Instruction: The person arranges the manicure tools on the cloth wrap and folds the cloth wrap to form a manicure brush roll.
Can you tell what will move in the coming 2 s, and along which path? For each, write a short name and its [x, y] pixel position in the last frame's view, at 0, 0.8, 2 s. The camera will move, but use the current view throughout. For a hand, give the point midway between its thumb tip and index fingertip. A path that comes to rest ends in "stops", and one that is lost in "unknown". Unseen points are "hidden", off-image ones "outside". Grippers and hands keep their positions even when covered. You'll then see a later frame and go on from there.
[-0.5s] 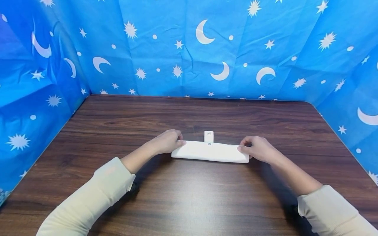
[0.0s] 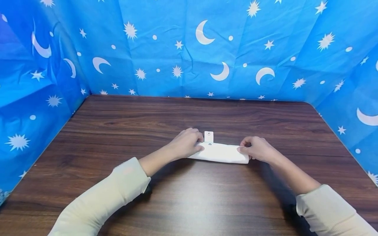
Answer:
right hand: [241, 149] [215, 130] [211, 147]

